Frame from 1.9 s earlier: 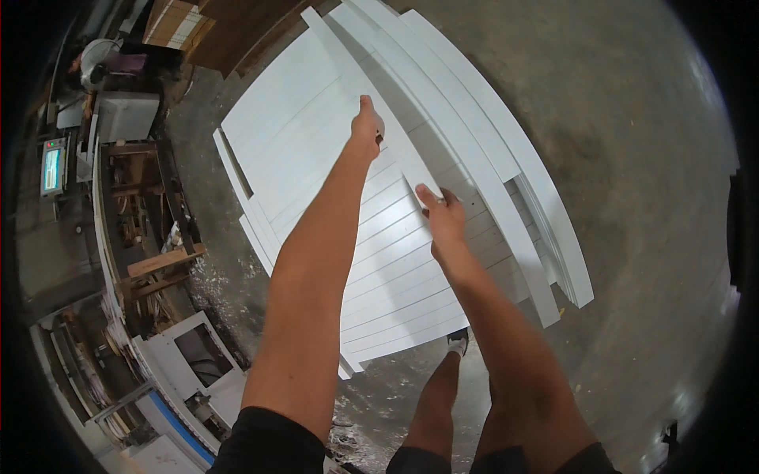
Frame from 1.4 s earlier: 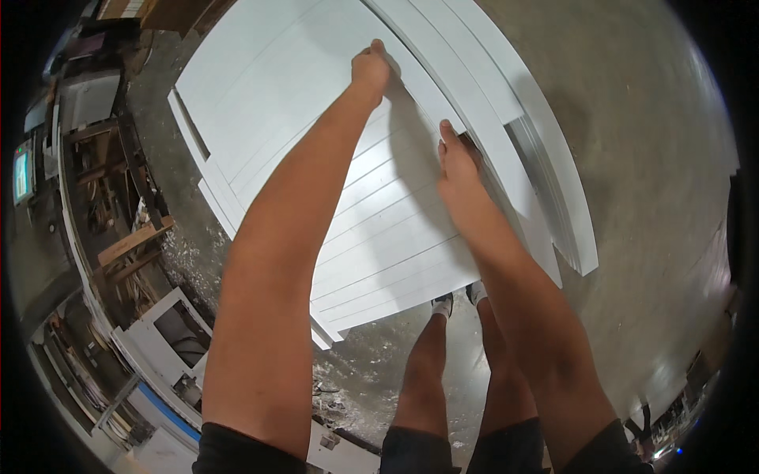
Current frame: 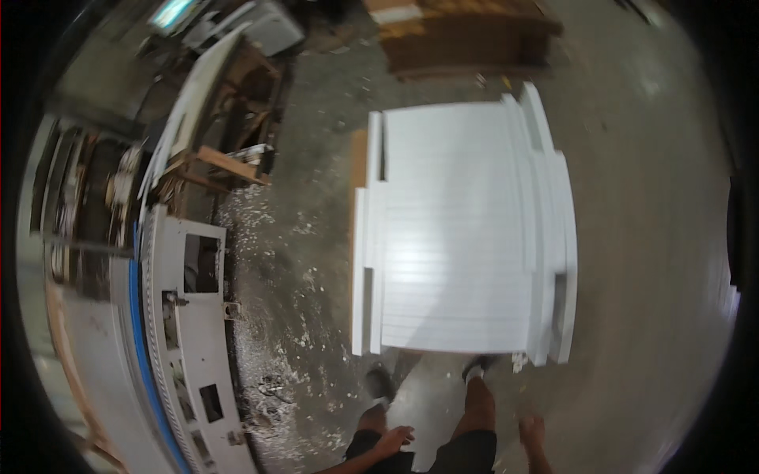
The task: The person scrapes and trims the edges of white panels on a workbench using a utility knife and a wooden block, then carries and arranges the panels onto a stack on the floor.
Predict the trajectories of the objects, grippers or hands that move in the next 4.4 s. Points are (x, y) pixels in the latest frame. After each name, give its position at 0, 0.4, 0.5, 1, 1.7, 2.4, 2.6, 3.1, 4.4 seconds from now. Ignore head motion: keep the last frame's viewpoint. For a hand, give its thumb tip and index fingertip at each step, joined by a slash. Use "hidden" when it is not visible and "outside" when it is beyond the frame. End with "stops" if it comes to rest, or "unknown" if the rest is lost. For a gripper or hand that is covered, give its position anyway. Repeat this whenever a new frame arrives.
bundle of white panel strips: hidden (171, 139) (171, 139) (171, 139) (171, 139) (187, 131) (190, 132) (200, 115) (217, 123)
left hand: (412, 425)/(417, 429) (349, 392)/(357, 387) (307, 377)/(316, 373) (246, 314)/(256, 310) (197, 153)/(201, 153) (192, 132)/(183, 136) (192, 136)/(184, 138) (205, 121)/(198, 124) (184, 193)/(188, 200)
right hand: (522, 426)/(529, 420) (434, 394)/(442, 385) (382, 370)/(391, 360) (299, 326)/(311, 319) (273, 157)/(285, 153) (278, 105)/(292, 102) (264, 71)/(270, 65) (215, 78)/(215, 72) (223, 82)/(224, 75)

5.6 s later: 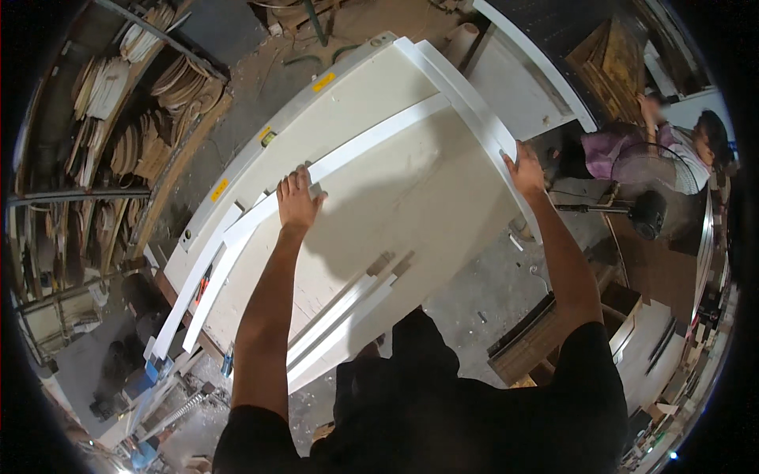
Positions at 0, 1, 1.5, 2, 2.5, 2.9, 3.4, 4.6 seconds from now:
bundle of white panel strips: (332, 326) (309, 352) (313, 353) (314, 343) (313, 344) (309, 346) (307, 348) (302, 353)
white panel strip: (489, 124) (483, 140) stops
white panel strip: (338, 156) (297, 343) hidden hidden hidden hidden hidden hidden
white panel strip: (223, 267) (223, 267) (223, 267) (226, 274) (275, 303) (296, 332) hidden hidden
white panel strip: (196, 275) (196, 275) (218, 262) (230, 263) (278, 291) (299, 322) hidden hidden
white panel strip: hidden hidden (167, 337) (167, 337) (167, 337) (167, 337) (192, 288) (247, 382)
left hand: (318, 194)/(299, 168) (290, 358)/(286, 355) (211, 285)/(193, 274) (225, 295)/(209, 284) (268, 339)/(247, 326) (292, 346)/(276, 338) (214, 278)/(196, 264) (256, 399)/(247, 390)
right hand: (502, 156)/(515, 140) (346, 339)/(313, 313) (333, 345)/(308, 331) (326, 345)/(305, 329) (322, 355)/(291, 340) (325, 358)/(287, 341) (319, 357)/(292, 335) (363, 259)/(376, 224)

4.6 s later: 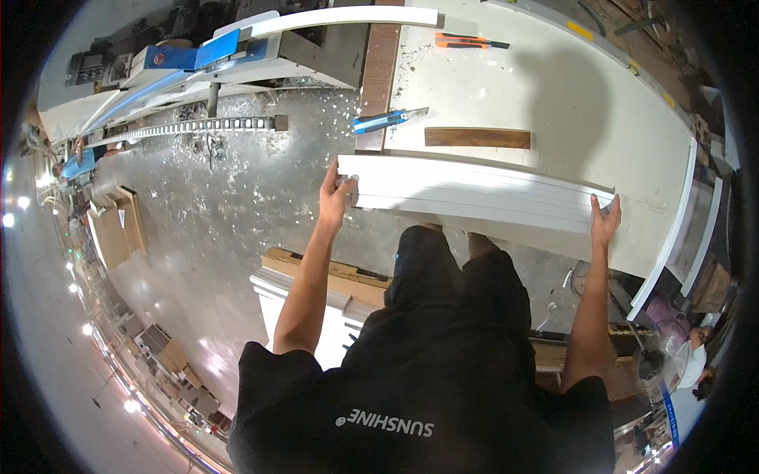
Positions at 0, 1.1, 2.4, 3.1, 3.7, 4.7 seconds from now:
bundle of white panel strips: (480, 193) (489, 196) (514, 190) (636, 176) (503, 180) (445, 200)
white panel strip: (338, 15) (348, 12) (518, 167) hidden hidden hidden
left hand: (355, 179)/(341, 158) (345, 27)/(346, 4) (514, 224)/(556, 174) (608, 231)/(653, 158) (396, 196)/(434, 128) (402, 156)/(397, 143)
right hand: (593, 197)/(618, 194) (472, 215)/(485, 167) (477, 254)/(492, 233) (564, 237)/(571, 197) (513, 227)/(543, 147) (462, 234)/(464, 178)

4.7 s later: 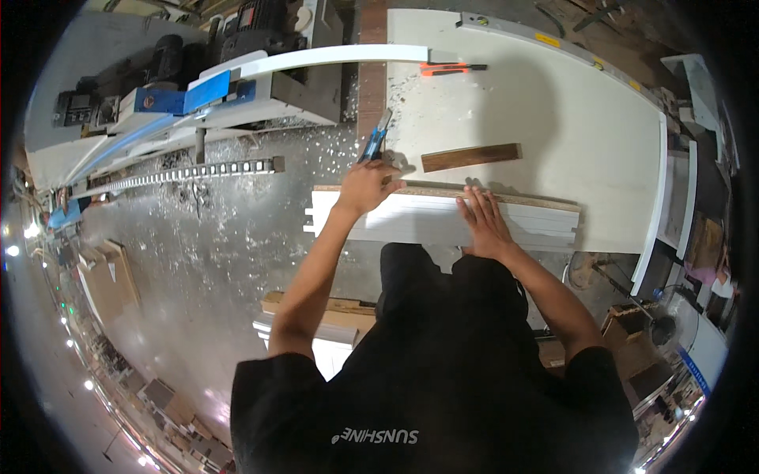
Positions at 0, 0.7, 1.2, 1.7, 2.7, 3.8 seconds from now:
bundle of white panel strips: (445, 220) (469, 223) (463, 222) (458, 221) (450, 220) (467, 211)
white strip with raw chipboard edge: (445, 194) (453, 173) (453, 61) (482, 110) (478, 122) (478, 122)
brown wooden block: (471, 156) (471, 156) (471, 156) (471, 156) (477, 155) (331, 208)
left hand: (403, 184)/(395, 173) (411, 158)/(394, 152) (415, 44)/(408, 29) (442, 100)/(436, 90) (457, 171)/(455, 144) (326, 231)/(328, 217)
right hand: (464, 249)/(460, 197) (454, 247)/(454, 198) (453, 248)/(453, 200) (457, 246)/(455, 201) (471, 246)/(463, 201) (596, 219)/(596, 212)

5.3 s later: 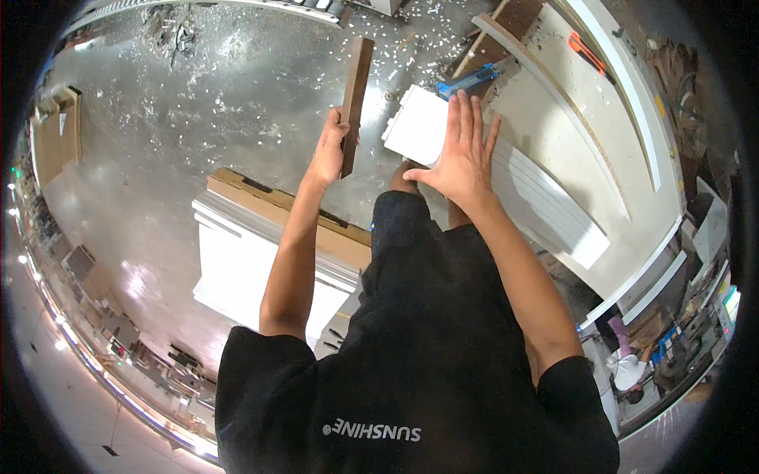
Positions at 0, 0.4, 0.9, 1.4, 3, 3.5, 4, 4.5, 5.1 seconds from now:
bundle of white panel strips: (498, 172) (494, 168) (495, 166) (514, 181) (482, 160) stops
brown wooden block: (355, 107) (382, 102) (404, 95) (489, 88) (544, 159) stops
blue utility knife: (472, 79) (472, 79) (472, 79) hidden (381, 158) (391, 130) stops
left hand: (339, 112)/(356, 117) (366, 97)/(386, 108) (388, 96)/(408, 107) (468, 111)/(467, 72) (376, 164)/(387, 155) (389, 135)/(399, 128) (393, 132)/(401, 125) stops
right hand: (413, 170)/(459, 97) (422, 159)/(455, 99) (416, 165)/(451, 106) (410, 166)/(441, 110) (426, 159)/(457, 101) stops

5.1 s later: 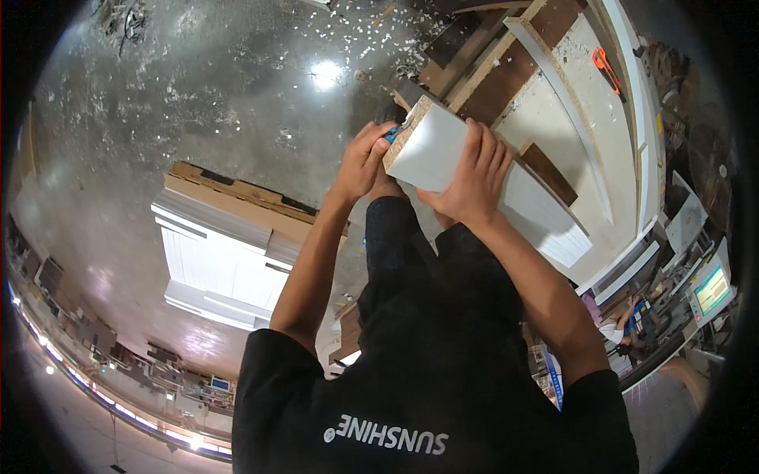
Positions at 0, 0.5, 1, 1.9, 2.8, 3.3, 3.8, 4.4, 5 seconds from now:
bundle of white panel strips: (498, 187) (493, 188) (493, 185) (494, 186) (493, 184) (505, 192) (522, 204) stops
blue utility knife: (391, 134) (393, 136) (398, 133) (407, 112) (394, 136) (394, 104) (532, 131) stops
white panel strip: (649, 166) (649, 166) (649, 166) (649, 166) (649, 166) (649, 166) (649, 166) (646, 183) (618, 115)
left hand: (390, 139)/(396, 128) (390, 141)/(394, 128) (394, 135)/(403, 125) (404, 116)/(410, 105) (390, 139)/(400, 128) (382, 107)/(389, 98) (521, 132)/(524, 108) (627, 179)/(644, 165) (604, 76)/(615, 56)
right hand: (427, 176)/(473, 119) (427, 178)/(471, 119) (429, 176)/(474, 118) (426, 179)/(474, 118) (428, 180)/(473, 119) (421, 179)/(468, 120) (401, 184)/(446, 119) (506, 230)/(558, 207) (508, 227)/(547, 199)

